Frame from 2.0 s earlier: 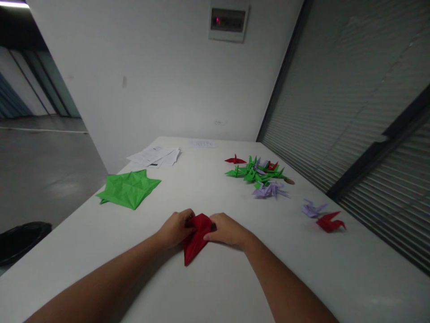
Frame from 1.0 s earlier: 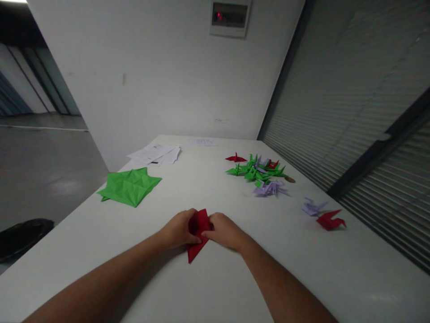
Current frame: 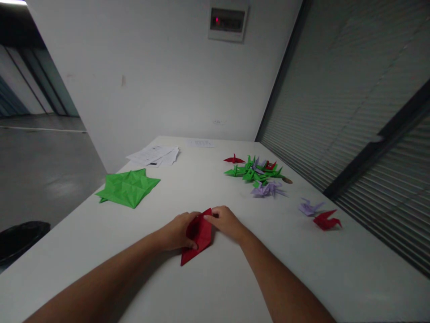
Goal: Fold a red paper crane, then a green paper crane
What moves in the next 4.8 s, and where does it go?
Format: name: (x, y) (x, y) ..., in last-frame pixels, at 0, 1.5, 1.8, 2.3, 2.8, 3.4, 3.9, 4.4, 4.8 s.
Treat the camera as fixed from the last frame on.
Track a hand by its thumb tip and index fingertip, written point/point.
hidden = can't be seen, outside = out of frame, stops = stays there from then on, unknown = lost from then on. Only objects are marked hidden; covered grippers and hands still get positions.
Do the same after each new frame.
left hand: (195, 250)/(202, 216) (196, 250)/(202, 218) (195, 251)/(202, 220) (196, 252)/(204, 218) (195, 249)/(201, 220) (196, 243)/(200, 214) (187, 221)/(194, 217) (193, 228)/(195, 224) (194, 222)/(195, 223)
right hand: (205, 217)/(211, 224) (207, 243)/(213, 240) (206, 232)/(214, 235) (207, 210)/(208, 216) (206, 224)/(209, 227) (208, 235)/(211, 236) (209, 229)/(211, 230) (209, 229)/(209, 230) (209, 225)/(206, 223)

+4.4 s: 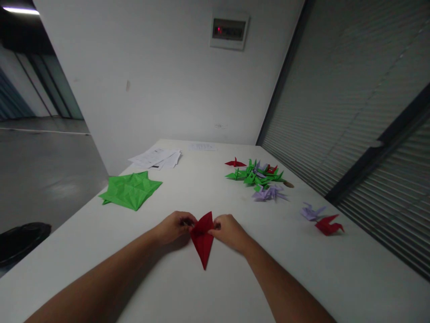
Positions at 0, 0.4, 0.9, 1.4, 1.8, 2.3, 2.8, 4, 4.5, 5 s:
red origami paper: (203, 237) (203, 232) (202, 231) (201, 233) (200, 235) (199, 238) (201, 241) (201, 232) (201, 231) (200, 228)
left hand: (195, 231)/(197, 227) (196, 224)/(197, 225) (198, 225)/(197, 226) (198, 226)/(195, 226) (198, 228)/(193, 227) (198, 232)/(196, 231) (199, 238)/(199, 235) (201, 226)/(198, 220) (200, 226)/(196, 216) (199, 224)/(194, 218)
right hand: (211, 231)/(211, 233) (211, 228)/(208, 226) (210, 228)/(212, 231) (208, 230)/(212, 233) (207, 232)/(211, 234) (204, 230)/(209, 233) (200, 221)/(204, 226) (201, 223)/(208, 216) (200, 223)/(207, 216) (200, 223)/(202, 222)

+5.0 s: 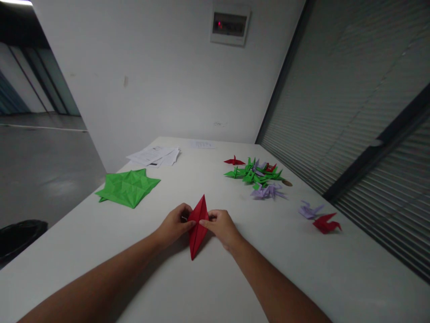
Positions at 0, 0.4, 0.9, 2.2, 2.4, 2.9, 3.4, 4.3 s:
red origami paper: (198, 226) (198, 225) (199, 226) (201, 221) (199, 218) (194, 214) (197, 217) (202, 232)
left hand: (197, 222)/(192, 217) (197, 219)/(193, 214) (198, 222)/(191, 212) (197, 223)/(203, 221) (197, 218)/(203, 215) (197, 217)/(200, 212) (196, 218)/(194, 207) (196, 237)/(200, 230)
right hand: (198, 222)/(200, 220) (199, 220)/(201, 219) (196, 222)/(201, 215) (201, 216)/(203, 215) (202, 214)/(201, 213) (200, 224)/(193, 213) (202, 220)/(202, 211) (206, 227)/(203, 224)

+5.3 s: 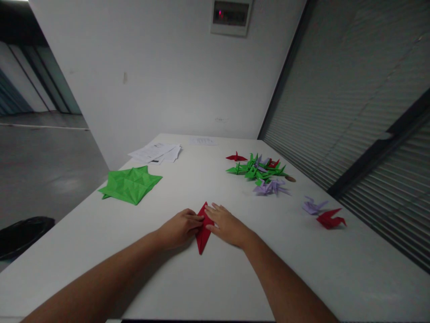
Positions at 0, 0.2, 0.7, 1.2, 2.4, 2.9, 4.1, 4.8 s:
right hand: (207, 227)/(203, 211) (204, 235)/(200, 211) (205, 229)/(204, 208) (207, 234)/(201, 217) (210, 233)/(206, 229) (211, 231)/(206, 225) (207, 234)/(206, 224) (212, 223)/(203, 217)

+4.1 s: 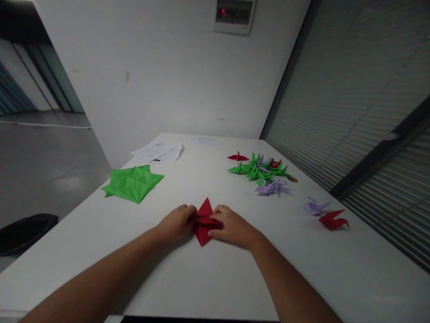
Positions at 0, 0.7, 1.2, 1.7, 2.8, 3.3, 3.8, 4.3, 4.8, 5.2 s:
red origami paper: (205, 223) (205, 227) (204, 230) (205, 230) (204, 231) (203, 231) (202, 231) (203, 231) (208, 230) (207, 230)
right hand: (209, 234)/(207, 224) (213, 222)/(205, 217) (211, 224)/(207, 220) (213, 224)/(209, 222) (222, 234)/(207, 225) (213, 236)/(210, 227) (211, 233)/(208, 221) (210, 220)/(212, 214) (214, 218)/(215, 222) (211, 214)/(213, 221)

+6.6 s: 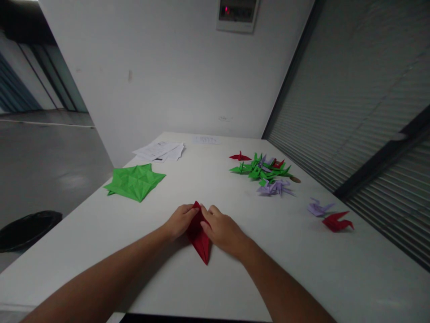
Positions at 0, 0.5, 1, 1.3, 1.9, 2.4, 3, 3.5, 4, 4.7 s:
red origami paper: (199, 232) (197, 236) (196, 238) (197, 238) (205, 227) (207, 219) (211, 223) (213, 225) stops
left hand: (201, 209)/(201, 217) (203, 214)/(202, 223) (203, 214)/(203, 222) (203, 214)/(201, 222) (198, 217)/(198, 217) (205, 244)/(210, 241) (201, 252)/(202, 254) (201, 254)/(200, 258) (201, 254)/(202, 257) (201, 255)/(205, 257)
right hand: (203, 221)/(199, 207) (212, 236)/(207, 233) (207, 238)/(210, 233) (207, 237)/(212, 236) (212, 225)/(216, 228) (214, 222)/(219, 225) (215, 216)/(221, 221) (220, 205)/(222, 213) (217, 221)/(218, 221) (220, 210)/(227, 219)

